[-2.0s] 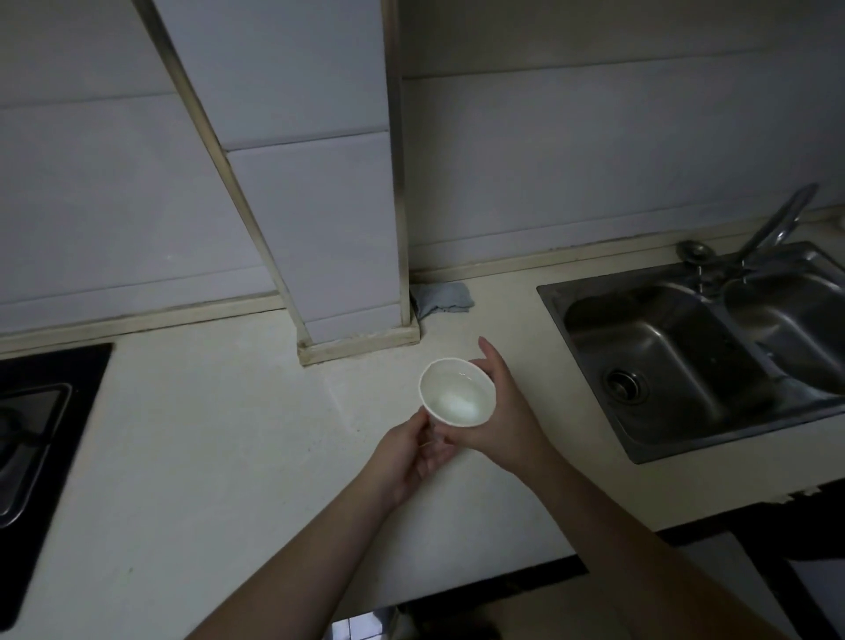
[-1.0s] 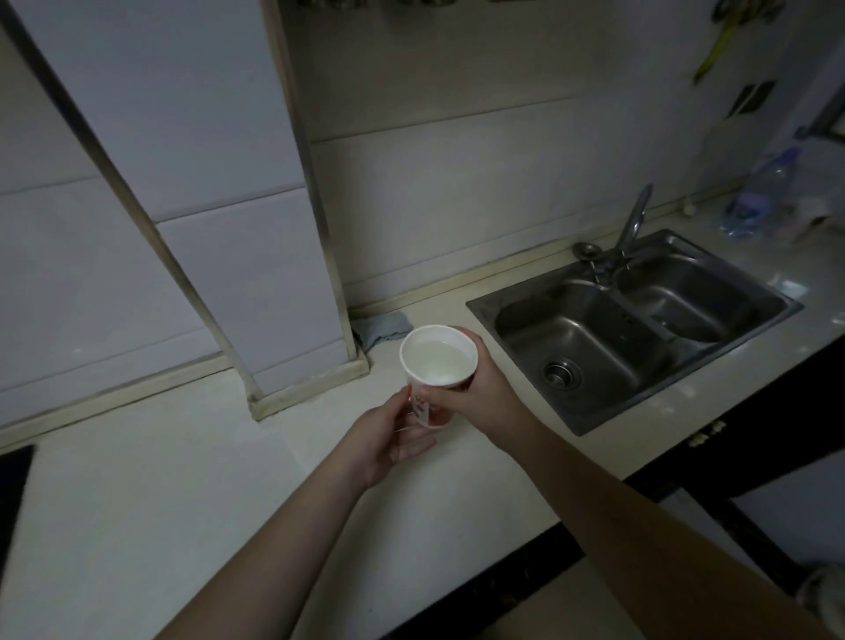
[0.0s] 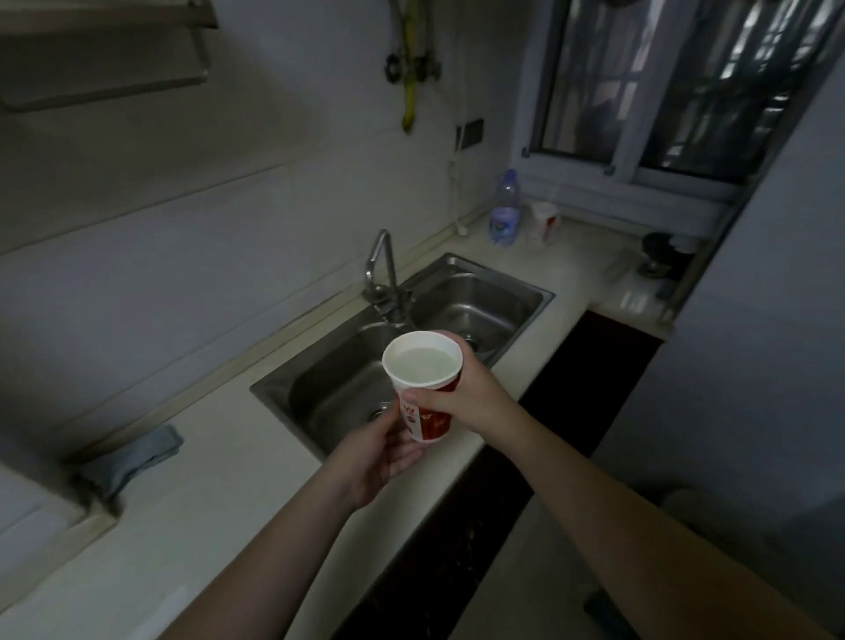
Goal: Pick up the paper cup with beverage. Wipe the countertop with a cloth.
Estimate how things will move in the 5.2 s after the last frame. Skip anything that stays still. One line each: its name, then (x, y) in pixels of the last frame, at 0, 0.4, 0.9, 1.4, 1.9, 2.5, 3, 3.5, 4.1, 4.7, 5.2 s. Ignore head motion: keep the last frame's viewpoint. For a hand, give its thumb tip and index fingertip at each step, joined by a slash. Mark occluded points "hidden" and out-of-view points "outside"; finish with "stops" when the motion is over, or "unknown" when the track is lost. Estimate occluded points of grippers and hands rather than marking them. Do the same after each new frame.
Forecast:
red and white paper cup with drink: (424, 384) (523, 345) (563, 290) (575, 262) (565, 243) (541, 249) (533, 255) stops
left hand: (405, 398)/(424, 419) (507, 350)/(522, 370) (550, 287)/(559, 304) (562, 260)/(570, 272) (558, 238)/(568, 248) (539, 242)/(543, 248) (530, 237)/(532, 238) (530, 241)/(532, 243) (524, 241)/(516, 248) (524, 239)/(500, 236) (481, 291)/(454, 276)
right hand: (404, 399)/(425, 336) (519, 341)/(539, 299) (559, 275)/(577, 248) (573, 243)/(586, 222) (571, 222)/(576, 204) (546, 232)/(549, 218) (537, 247)/(539, 233) (539, 252)/(539, 233) (556, 230)/(557, 225) (529, 231)/(520, 230) (478, 271)/(464, 261)

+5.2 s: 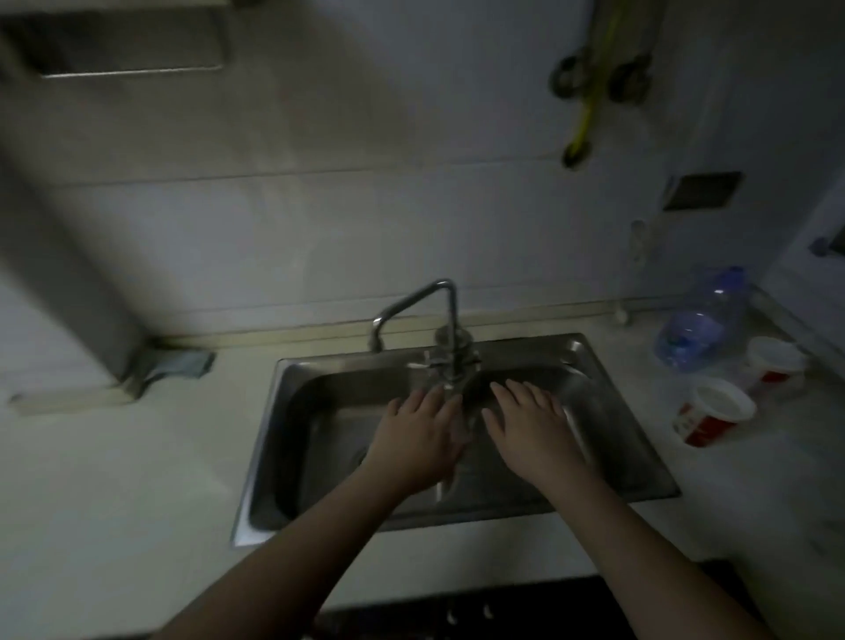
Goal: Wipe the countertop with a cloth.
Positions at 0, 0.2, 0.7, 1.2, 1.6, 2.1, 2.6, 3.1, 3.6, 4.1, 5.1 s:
light blue cloth: (174, 364) (174, 364) (174, 364) (174, 364) (174, 364) (174, 364) (171, 354) (185, 361) (163, 400) (83, 462) (37, 524)
left hand: (468, 433)/(458, 388) (349, 467)/(337, 417) (85, 564)/(83, 508) (79, 500)/(69, 451) (107, 436)/(107, 403) (127, 400)/(131, 374) (162, 371)/(168, 350) (172, 374)/(178, 355) (142, 420)/(157, 398) (41, 490)/(72, 461) (13, 572)/(36, 551)
right hand: (485, 403)/(492, 375) (372, 452)/(380, 418) (131, 511)/(144, 467) (118, 462)/(132, 426) (139, 408)/(153, 378) (147, 390)/(159, 363) (178, 377)/(180, 350) (186, 378)/(196, 381) (173, 414)/(175, 399) (112, 465)/(94, 450) (56, 496)/(50, 486)

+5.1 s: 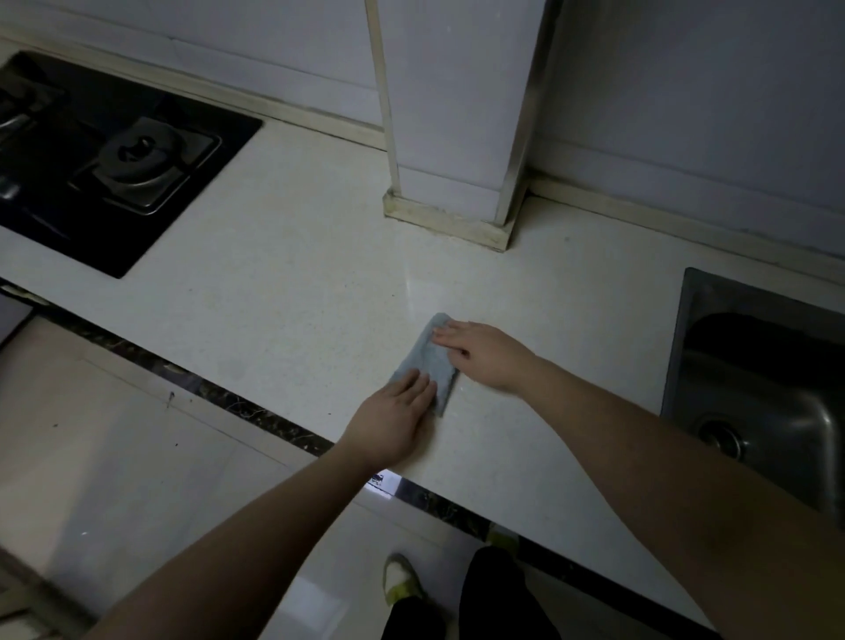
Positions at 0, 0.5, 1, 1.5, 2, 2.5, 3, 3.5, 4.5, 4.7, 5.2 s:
light blue cloth: (428, 366) (508, 374) (589, 374) (600, 397) (500, 421) (403, 403) (413, 426) (572, 410) (658, 424) (660, 447) (651, 495)
left hand: (426, 417)/(426, 393) (522, 433)/(510, 408) (614, 427)/(590, 403) (597, 434)/(583, 428) (469, 411)/(462, 410) (368, 428)/(372, 413) (411, 479)/(409, 467) (575, 480)/(575, 448) (659, 489)/(664, 458) (662, 513)/(659, 484) (645, 562)/(643, 539)
right hand: (450, 346)/(436, 327) (524, 362)/(507, 339) (602, 366)/(585, 342) (636, 399)/(620, 376) (513, 490)/(516, 465) (406, 478)/(414, 433) (433, 432)/(434, 405) (571, 411)/(560, 375) (669, 418)/(662, 381) (668, 443)/(660, 404) (656, 488)/(645, 457)

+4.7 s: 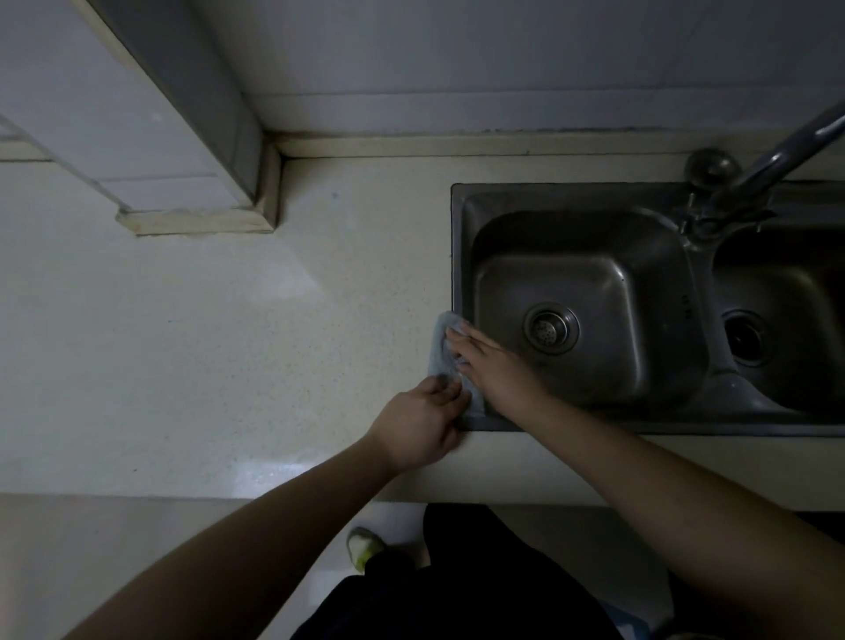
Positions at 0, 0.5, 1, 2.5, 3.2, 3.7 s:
light blue cloth: (456, 367) (453, 415) (490, 466) (338, 265) (320, 171) (319, 164)
left hand: (456, 428)/(462, 399) (446, 479)/(455, 454) (456, 540)/(477, 507) (339, 284)/(326, 280) (319, 188)/(310, 163) (313, 180)/(303, 164)
right hand: (461, 361)/(447, 327) (455, 407)/(444, 381) (504, 463)/(492, 428) (346, 284)/(349, 264) (332, 196)/(324, 165) (329, 189)/(324, 157)

